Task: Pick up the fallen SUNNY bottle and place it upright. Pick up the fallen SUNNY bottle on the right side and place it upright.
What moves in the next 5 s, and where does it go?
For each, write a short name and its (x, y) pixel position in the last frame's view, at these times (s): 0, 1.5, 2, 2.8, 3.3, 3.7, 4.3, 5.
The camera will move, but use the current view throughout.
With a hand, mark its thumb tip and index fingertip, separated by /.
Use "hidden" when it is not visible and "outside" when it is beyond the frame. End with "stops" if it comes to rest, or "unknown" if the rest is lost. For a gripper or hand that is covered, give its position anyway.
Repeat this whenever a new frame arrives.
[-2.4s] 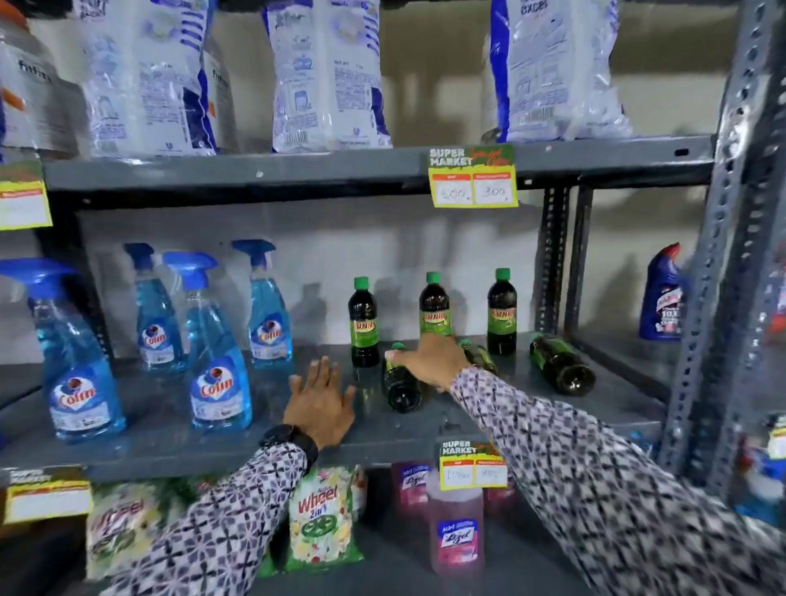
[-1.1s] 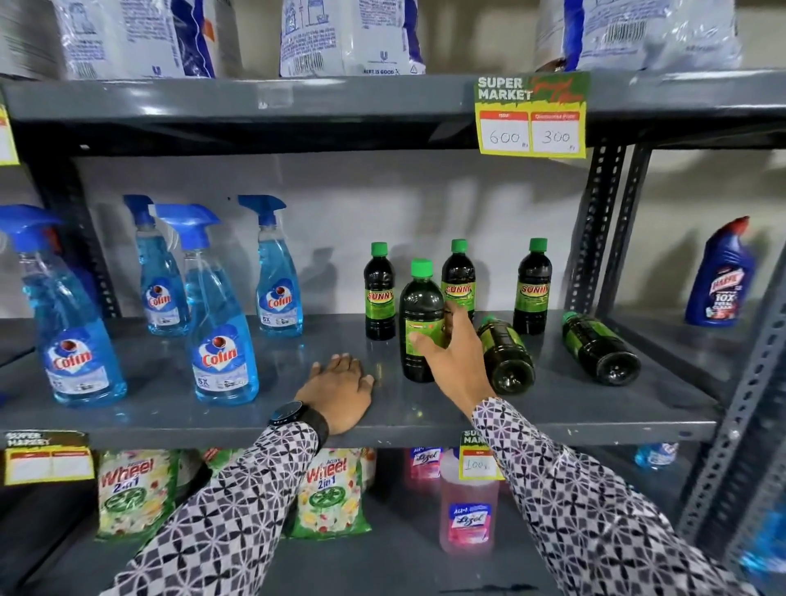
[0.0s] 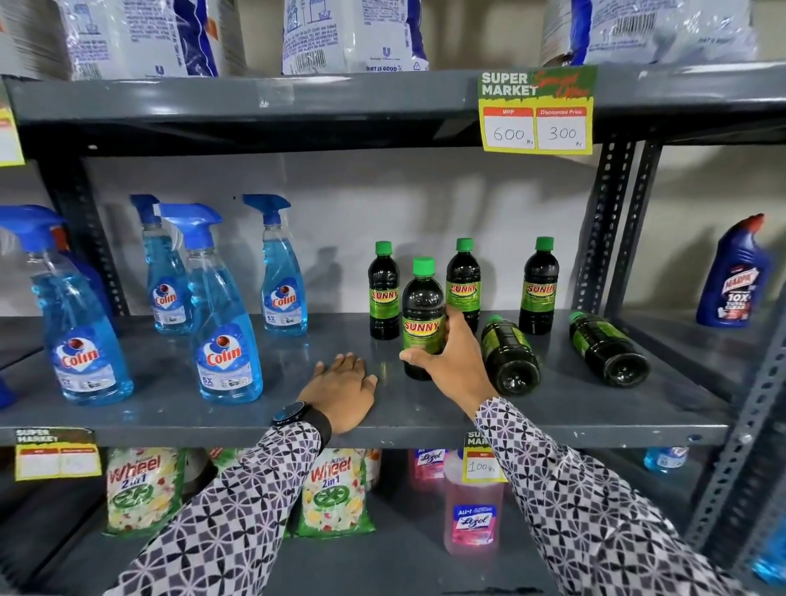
dark SUNNY bottle with green cap: (422, 322) (413, 352) stops
dark SUNNY bottle with green cap: (508, 354) (507, 356) (506, 307) (514, 319) (514, 319) (513, 319) (524, 349) (523, 349)
right hand: (398, 357)/(430, 310) (490, 326)/(522, 340) (485, 319)/(518, 306) (484, 344)/(513, 309) (484, 344)/(517, 304) (492, 348)/(516, 311) (516, 397)/(525, 349) (620, 310)/(627, 322)

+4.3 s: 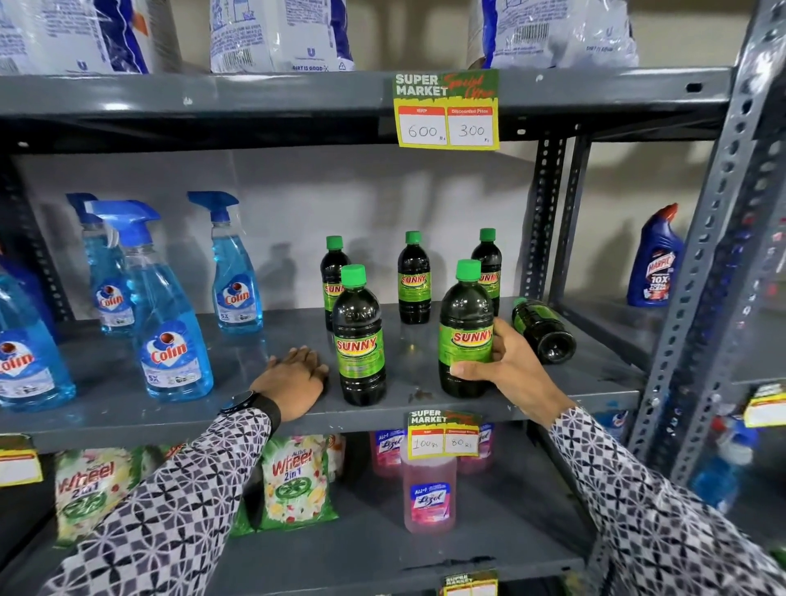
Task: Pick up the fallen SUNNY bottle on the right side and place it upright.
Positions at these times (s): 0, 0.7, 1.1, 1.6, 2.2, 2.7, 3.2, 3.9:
dark SUNNY bottle with green cap: (542, 331) (542, 331) (538, 325) (538, 302) (538, 303) (536, 303) (542, 311) (565, 328)
right hand: (456, 378)/(465, 333) (549, 294)/(556, 305) (516, 309)/(543, 318) (511, 319)/(549, 301) (510, 321)/(547, 297) (501, 324)/(555, 296) (515, 339)/(557, 304) (564, 341)/(599, 316)

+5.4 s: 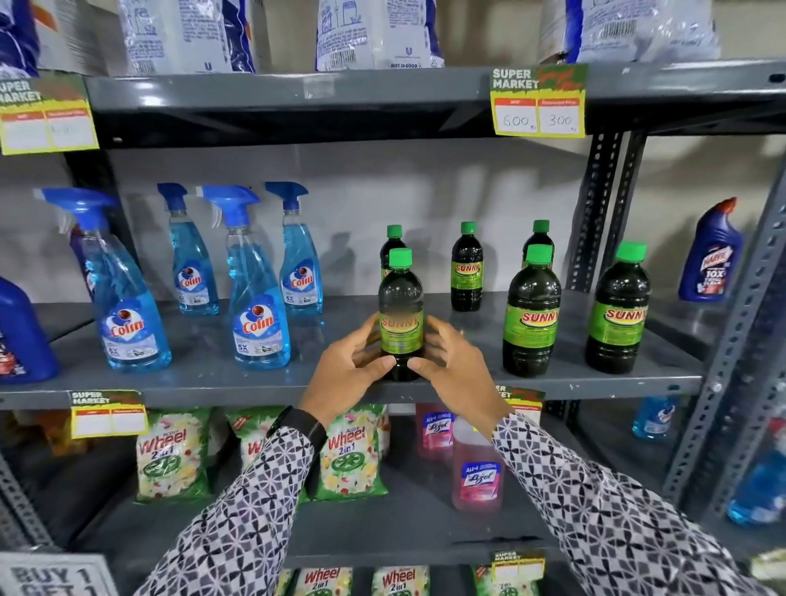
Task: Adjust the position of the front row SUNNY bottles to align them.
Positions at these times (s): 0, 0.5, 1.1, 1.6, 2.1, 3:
dark SUNNY bottle with green cap: (532, 315) (532, 315) (502, 313) (502, 315) (494, 316) (494, 316)
left hand: (392, 364)/(379, 316) (501, 344)/(489, 310) (495, 358)/(485, 309) (500, 361)/(493, 307) (601, 347)/(589, 316) (610, 351)/(588, 307)
right hand: (413, 364)/(424, 317) (549, 354)/(566, 317) (514, 356)/(519, 318) (516, 357)/(521, 316) (651, 343)/(663, 317) (616, 354)/(620, 315)

